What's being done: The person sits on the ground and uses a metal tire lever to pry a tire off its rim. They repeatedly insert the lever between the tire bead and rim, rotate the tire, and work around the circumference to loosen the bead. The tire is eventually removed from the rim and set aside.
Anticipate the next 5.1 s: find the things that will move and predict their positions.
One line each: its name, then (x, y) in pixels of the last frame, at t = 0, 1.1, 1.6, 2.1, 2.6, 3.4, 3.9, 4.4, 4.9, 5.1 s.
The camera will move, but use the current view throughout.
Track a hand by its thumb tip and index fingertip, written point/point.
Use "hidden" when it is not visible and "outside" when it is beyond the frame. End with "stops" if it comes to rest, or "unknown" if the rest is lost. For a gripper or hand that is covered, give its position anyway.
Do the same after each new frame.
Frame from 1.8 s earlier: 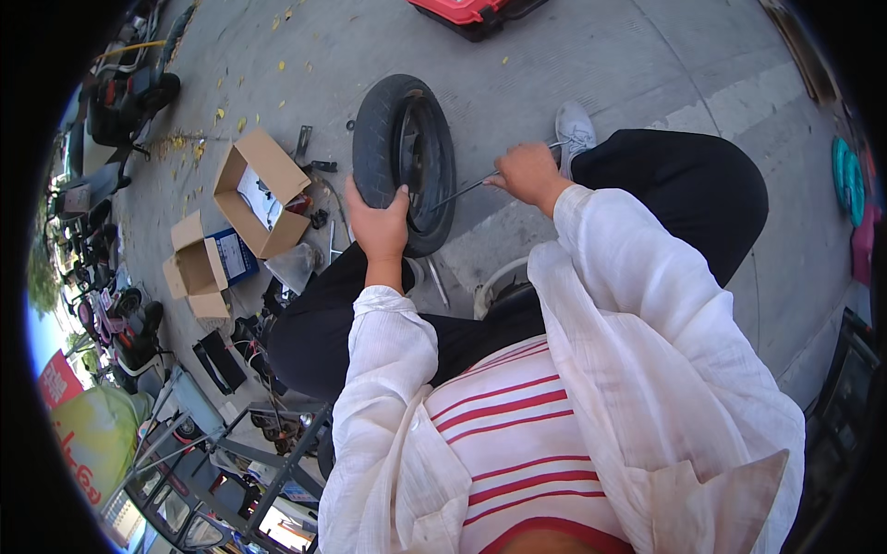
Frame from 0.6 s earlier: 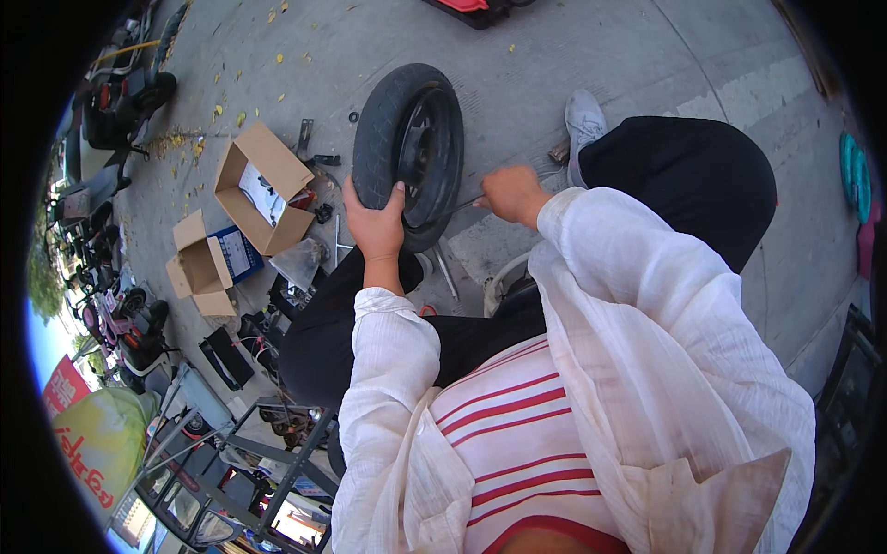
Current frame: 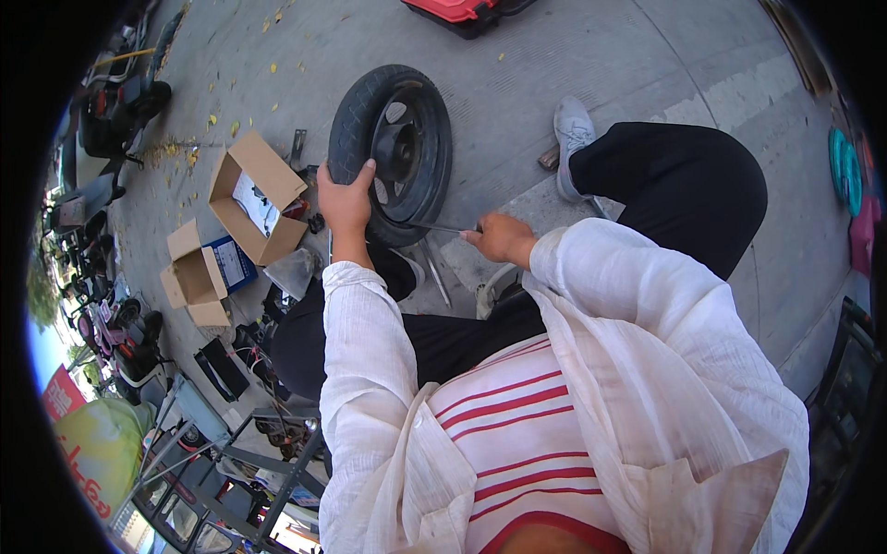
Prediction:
black tire on metal rim: (391, 154) (395, 144) (394, 145) (391, 134) (384, 158) (409, 171) (420, 158) stops
flat metal tire lever: (468, 230) (466, 238) (468, 242) (472, 215) (497, 193) (520, 197) (518, 200) (522, 194) (487, 74) (486, 76)
left hand: (372, 162)/(333, 158) (373, 138)/(332, 141) (374, 133)/(327, 144) (396, 148)/(341, 154) (400, 184)/(352, 191) (430, 189)/(380, 163) (431, 180)/(387, 150) (420, 184)/(376, 154) (420, 188)/(378, 156) (420, 191)/(378, 160)
right hand: (465, 235)/(484, 235) (464, 240)/(482, 245) (463, 248)/(479, 251) (478, 225)/(492, 229) (503, 204)/(517, 197) (527, 209)/(545, 210) (526, 208)/(539, 199) (524, 202)/(540, 196) (471, 75)/(487, 102) outside

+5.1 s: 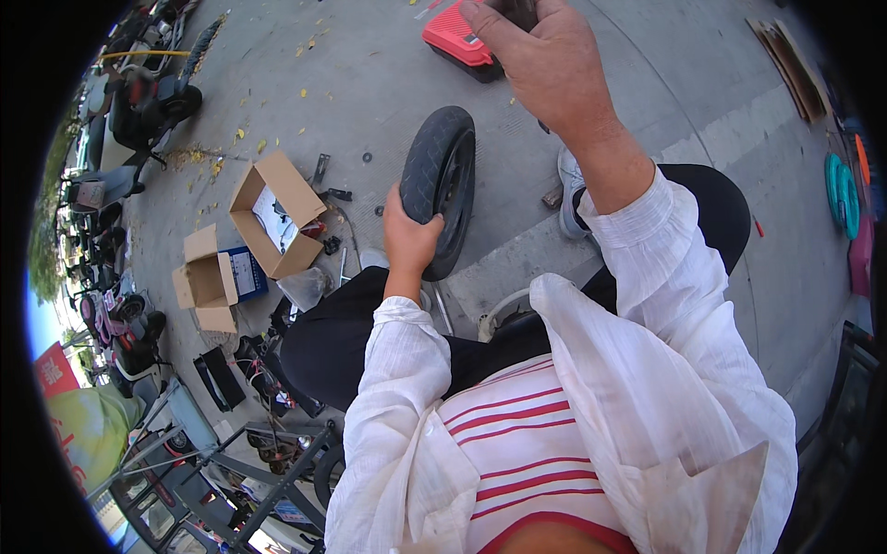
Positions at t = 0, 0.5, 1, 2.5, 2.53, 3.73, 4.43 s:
flat metal tire lever: (502, 114) (500, 118) (503, 166) (500, 226) (500, 227) (497, 248) (492, 264)
left hand: (437, 215)/(401, 184) (433, 217)/(397, 186) (439, 230)/(403, 198) (435, 248)/(398, 212) (436, 249)/(401, 212) (413, 225)/(381, 199) (409, 212)/(375, 192)
right hand: (473, 4)/(484, 17) (494, 126)/(497, 131) (495, 176)/(505, 183) (496, 238)/(511, 225) (496, 238)/(511, 225) (493, 256)/(505, 252) (493, 270)/(507, 273)

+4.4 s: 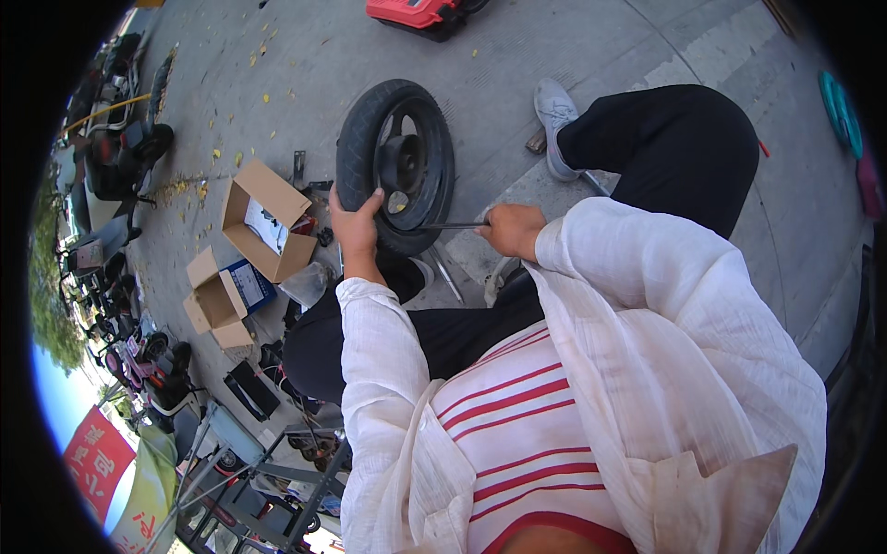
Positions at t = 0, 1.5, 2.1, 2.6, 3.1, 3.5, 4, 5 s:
black tire on metal rim: (396, 165) (385, 172) (394, 168) (429, 158) (419, 159) (405, 160) (400, 155) (402, 144)
flat metal tire lever: (480, 224) (477, 216) (478, 169) (478, 186) (466, 201) (479, 213) (474, 224) (474, 226)
left hand: (380, 192)/(344, 180) (352, 191)/(332, 189) (384, 194)/(344, 187) (424, 208)/(386, 177) (409, 200)/(371, 178) (394, 192)/(356, 178) (381, 174)/(348, 169) (383, 146)/(345, 144)
right hand: (481, 231)/(497, 231) (475, 229)/(488, 233) (492, 170)/(496, 169) (480, 192)/(482, 195) (476, 205)/(476, 208) (475, 221)/(488, 221) (475, 229)/(489, 230) (476, 233)/(487, 234)

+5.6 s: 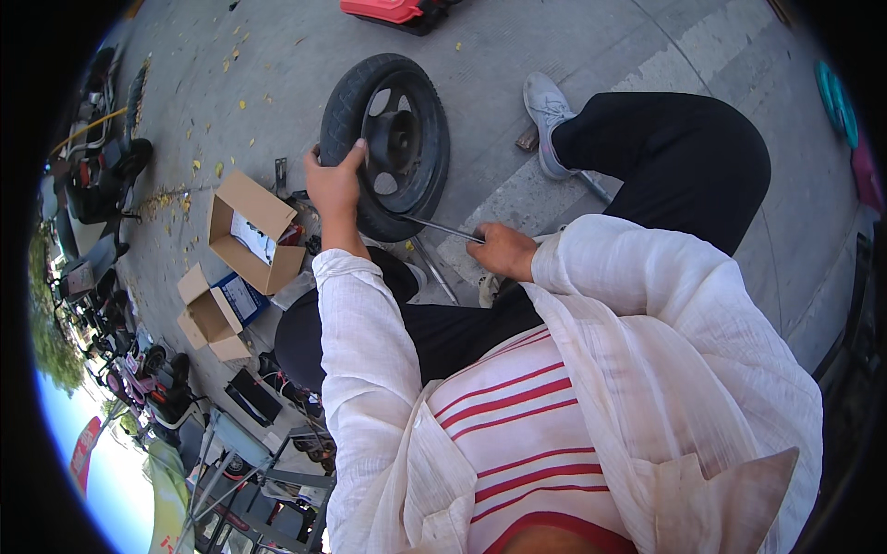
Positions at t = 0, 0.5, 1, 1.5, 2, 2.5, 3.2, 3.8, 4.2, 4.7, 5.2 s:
black tire on metal rim: (385, 145) (382, 152) (385, 125) (380, 176) (370, 182) (369, 183) (374, 184) (378, 177) stops
flat metal tire lever: (466, 235) (465, 239) (461, 216) (461, 231) (450, 229) (467, 172) (467, 184) (468, 185) (471, 185) stops
left hand: (360, 142)/(322, 147) (336, 139)/(322, 159) (387, 151)/(363, 154) (364, 191)/(343, 191) (344, 195)/(330, 196) (339, 192)/(323, 193) (354, 190)/(313, 197) (365, 190)/(316, 189) (377, 185)/(327, 177) stops
right hand: (470, 247)/(479, 246) (469, 251)/(480, 254) (454, 221)/(470, 237) (455, 244)/(477, 249) (442, 240)/(464, 244) (449, 175)/(465, 197) (459, 190)/(474, 197) (461, 193)/(477, 198) stops

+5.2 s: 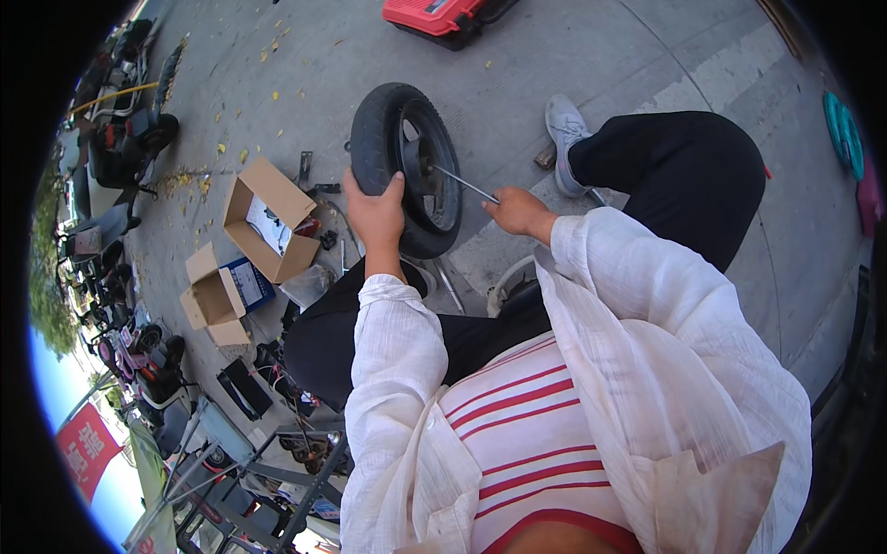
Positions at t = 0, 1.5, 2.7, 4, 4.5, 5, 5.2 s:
black tire on metal rim: (406, 169) (430, 160) (401, 169) (393, 172) stops
flat metal tire lever: (491, 198) (543, 92) (444, 194) (458, 152) (457, 152) (450, 166) (448, 171)
left hand: (399, 175)/(351, 165) (426, 192)/(388, 156) (383, 189)/(353, 176) (368, 189)/(339, 184) stops
right hand: (484, 205)/(499, 209) (529, 83)/(503, 107) (419, 199)/(413, 191) (512, 127)/(512, 130) (522, 134)/(522, 144) (508, 158)/(521, 159) (496, 164)/(505, 160)

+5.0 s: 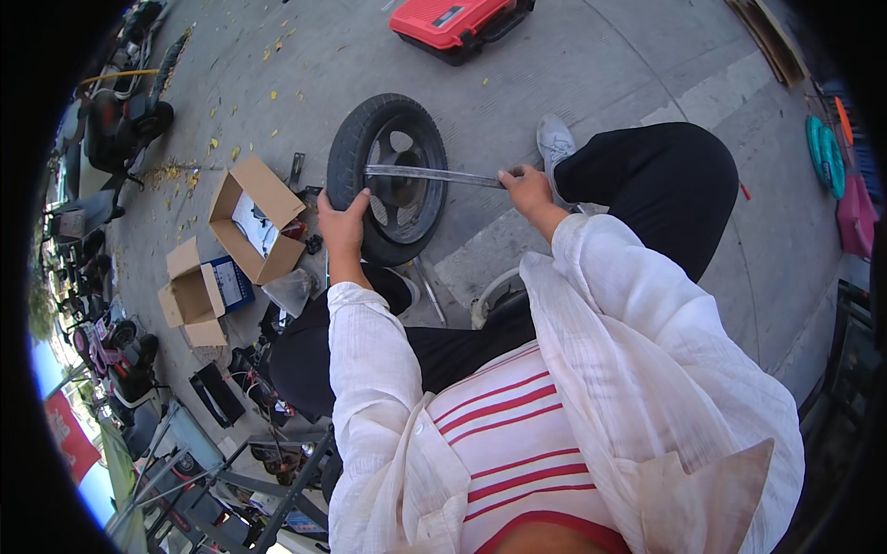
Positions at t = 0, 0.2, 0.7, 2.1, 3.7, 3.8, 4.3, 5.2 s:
black tire on metal rim: (388, 177) (389, 178) (397, 173) (411, 175) (383, 123) (390, 126) (397, 160) (396, 201)
flat metal tire lever: (443, 176) (441, 181) (443, 177) (432, 179) (400, 104) (409, 107) (413, 158) (414, 209)
flat metal tire lever: (430, 291) (430, 291) (430, 291) (430, 291) (450, 260) (466, 258) (476, 201) (450, 90)
left hand: (366, 189)/(332, 186) (367, 191)/(330, 187) (389, 189)/(347, 181) (423, 208)/(371, 178) (390, 105)/(355, 102) (394, 112)/(356, 107) (386, 182)/(346, 166) (379, 196)/(340, 192)
right hand: (500, 172)/(512, 173) (489, 177)/(497, 173) (468, 209)/(481, 184) (449, 218)/(455, 196) (469, 262)/(469, 259) (482, 257)/(482, 255) (485, 206)/(485, 205) (458, 95)/(470, 78)

